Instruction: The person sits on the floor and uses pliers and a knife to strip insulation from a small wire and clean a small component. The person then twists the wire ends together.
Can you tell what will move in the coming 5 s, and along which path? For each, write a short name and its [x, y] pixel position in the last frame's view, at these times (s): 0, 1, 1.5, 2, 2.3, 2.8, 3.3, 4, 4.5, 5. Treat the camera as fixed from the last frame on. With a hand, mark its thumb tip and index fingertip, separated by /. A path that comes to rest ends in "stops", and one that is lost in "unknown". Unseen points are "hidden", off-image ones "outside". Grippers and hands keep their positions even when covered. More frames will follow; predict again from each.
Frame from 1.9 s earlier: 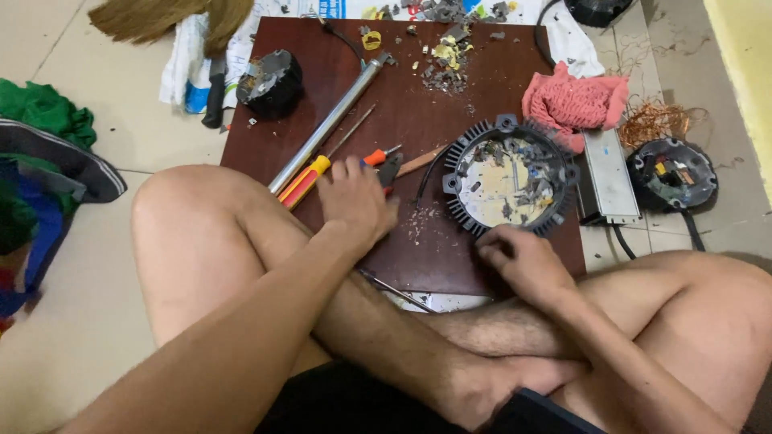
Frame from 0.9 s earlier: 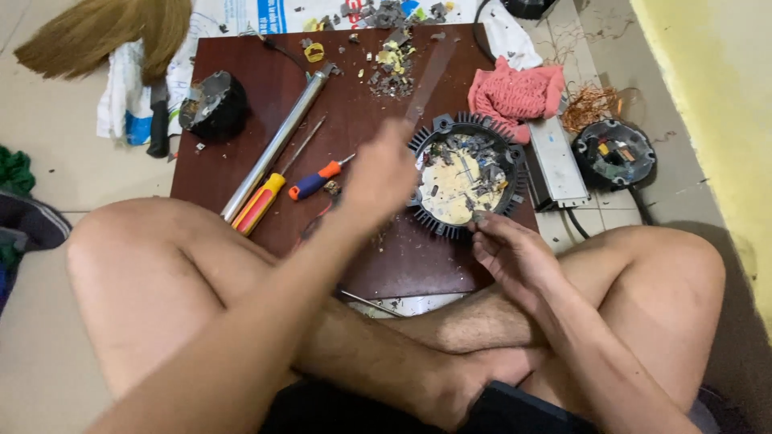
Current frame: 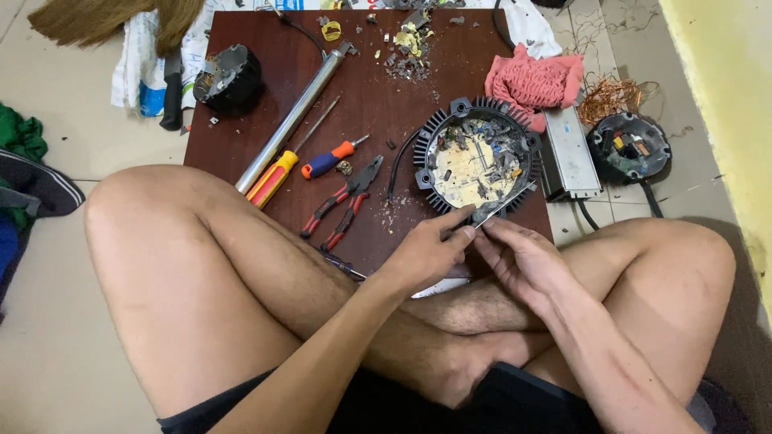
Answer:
wooden-handled knife: [480, 224] [483, 217] [484, 219] [486, 215] [468, 232] [473, 210] [479, 218] [463, 212] [472, 217] [481, 227]
left hand: [470, 231]/[473, 214] [474, 225]/[480, 210] [476, 226]/[486, 212] [474, 222]/[480, 208] [463, 218]/[470, 209] [458, 212]/[467, 203] [471, 222]/[475, 209] [457, 216]/[467, 207] [463, 222]/[469, 212] [466, 236]/[472, 217]
right hand: [490, 223]/[483, 218] [497, 215]/[491, 220] [499, 215]/[493, 221] [502, 212]/[495, 217] [501, 213]/[496, 218] [501, 215]/[497, 219] [495, 216]/[490, 220] [494, 214]/[490, 221] [486, 219]/[485, 219] [485, 226]/[485, 220]

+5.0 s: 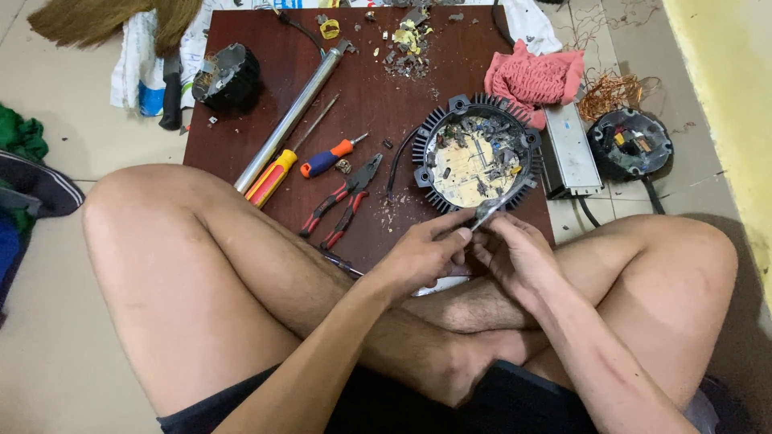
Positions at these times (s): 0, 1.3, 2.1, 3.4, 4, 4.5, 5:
wooden-handled knife: [478, 224] [477, 222] [467, 215] [432, 205] [168, 30] [335, 146] [309, 161]
round finned lamp housing: [476, 158] [476, 158] [476, 158] [476, 158] [476, 158] [477, 161] [484, 187]
small gray-coated component: [484, 212] [479, 212] [476, 213] [454, 226] hidden hidden hidden
left hand: [463, 234]/[470, 214] [466, 228]/[473, 211] [458, 218]/[466, 209] [449, 223]/[443, 222] [201, 47]/[211, 49] [336, 171]/[334, 168] [350, 170]/[337, 162]
right hand: [482, 223]/[483, 217] [483, 218]/[483, 215] [480, 219]/[485, 212] [460, 231]/[456, 223] [474, 227]/[459, 223] [497, 192]/[532, 188] [529, 197]/[555, 181]

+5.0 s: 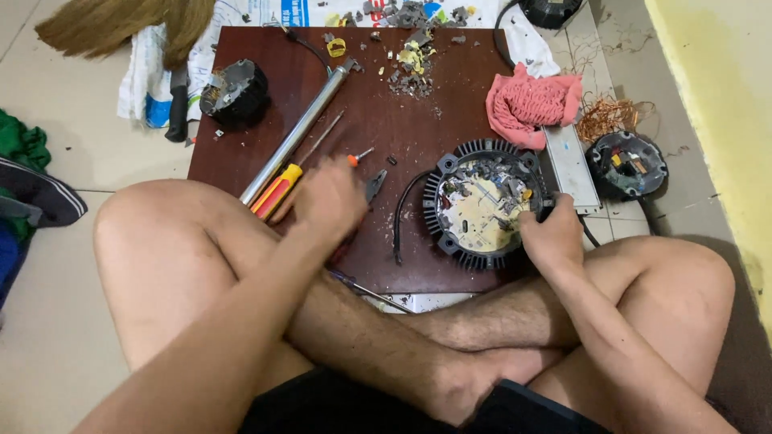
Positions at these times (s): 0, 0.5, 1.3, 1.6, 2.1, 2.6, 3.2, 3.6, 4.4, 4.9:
small yellow copper-wound transformer: hidden hidden hidden hidden hidden hidden [404, 198] [411, 205] [414, 217] [417, 206]
left hand: [355, 184]/[343, 177] [355, 208]/[358, 179] [341, 203]/[340, 183] [346, 207]/[342, 190] [347, 205]/[344, 190] [373, 201]/[375, 198] [400, 208]/[397, 191] [404, 212]/[407, 197] [404, 210]/[418, 210] [404, 199]/[413, 204]
right hand: [531, 214]/[556, 198] [506, 208]/[513, 179] [514, 203]/[514, 188] [508, 195]/[514, 189] [521, 191]/[523, 189] [477, 136]/[477, 127] [418, 217]/[411, 199] [423, 211]/[415, 198] [424, 217]/[424, 218] [427, 190]/[421, 199]

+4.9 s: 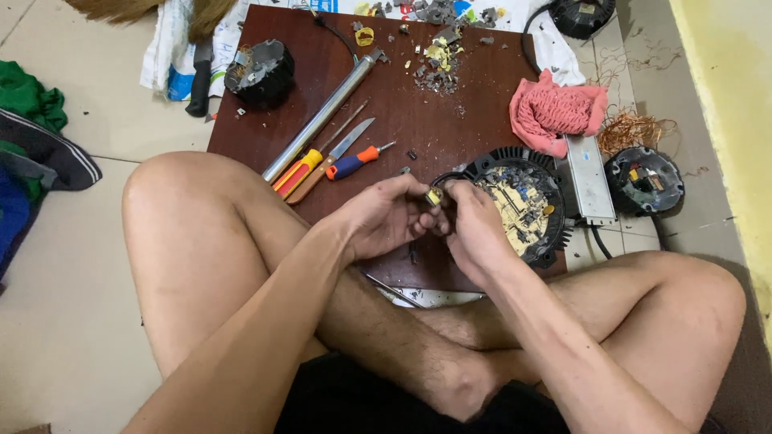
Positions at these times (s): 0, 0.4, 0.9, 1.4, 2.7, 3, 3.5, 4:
red and black pliers: [392, 178] [392, 178] [392, 178] [381, 193] [424, 193] [423, 192] [423, 192] [407, 196]
small yellow copper-wound transformer: [434, 197] [433, 220] [431, 194] hidden [459, 164] [461, 163] [461, 162] [434, 155]
left hand: [424, 187]/[431, 194] [434, 214]/[428, 221] [430, 205]/[427, 188] [396, 205]/[381, 194] [405, 234]/[415, 198] [415, 239]/[412, 192] [416, 238]/[415, 190] [415, 223]/[405, 206]
right hand: [448, 181]/[441, 189] [449, 202]/[439, 203] [436, 204]/[432, 190] [429, 233]/[434, 211] [477, 172]/[480, 167] [475, 170]/[478, 167] [463, 172]/[468, 166] [437, 165]/[443, 154]

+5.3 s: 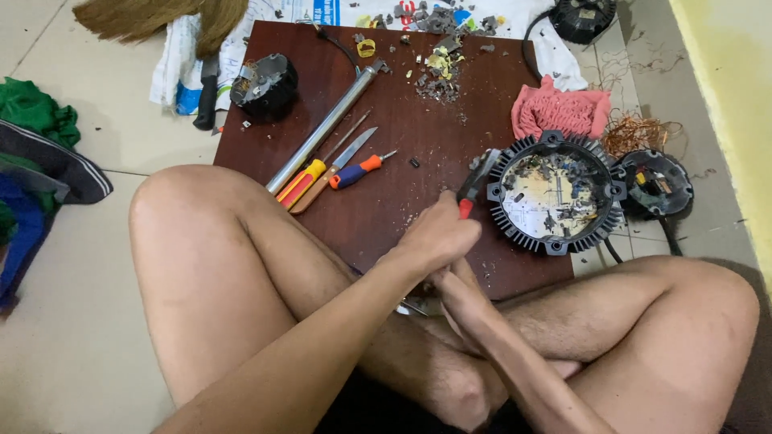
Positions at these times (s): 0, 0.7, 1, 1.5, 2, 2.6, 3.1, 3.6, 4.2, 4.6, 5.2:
red and black pliers: [468, 200] [465, 201] [455, 200] [441, 201] [435, 199] [495, 181] [454, 200] [421, 198] [363, 218] stops
small yellow copper-wound transformer: [492, 157] [484, 161] [492, 174] [476, 186] [459, 160] [517, 129] [480, 165] [487, 208] [459, 213] [456, 216] [450, 224]
left hand: [464, 231]/[455, 214] [459, 226]/[453, 216] [434, 224]/[432, 201] [426, 229]/[425, 202] [434, 223]/[420, 206] [492, 214]/[483, 196] [444, 226]/[437, 199] [405, 223]/[399, 199] [451, 217]/[456, 205] [447, 212]/[447, 213] [443, 226]/[448, 213]
right hand: [421, 284]/[414, 253] [414, 291]/[410, 257] [514, 182]/[491, 184] [497, 192]/[497, 189] [429, 260]/[424, 219] [416, 295]/[411, 251] [463, 231]/[455, 215] [503, 196]/[492, 207] [474, 204]/[475, 211] [467, 207]/[470, 211] [463, 215]/[463, 218]

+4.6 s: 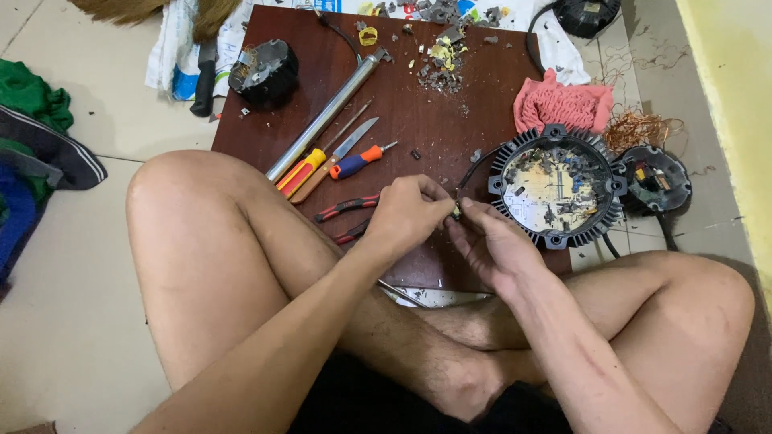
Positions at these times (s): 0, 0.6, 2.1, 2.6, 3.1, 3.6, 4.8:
small yellow copper-wound transformer: [456, 211] [450, 219] [444, 219] [442, 221] [427, 207] [433, 219] [437, 220]
left hand: [448, 207]/[447, 207] [443, 220]/[448, 207] [440, 228]/[444, 211] [442, 230]/[439, 215] [427, 217]/[423, 212] [433, 217]/[428, 218] [429, 224]/[428, 223]
right hand: [467, 202]/[470, 206] [463, 210]/[462, 213] [453, 214]/[451, 213] [452, 223]/[452, 216] [440, 199]/[447, 174] [438, 231]/[442, 219] [443, 229]/[439, 215]

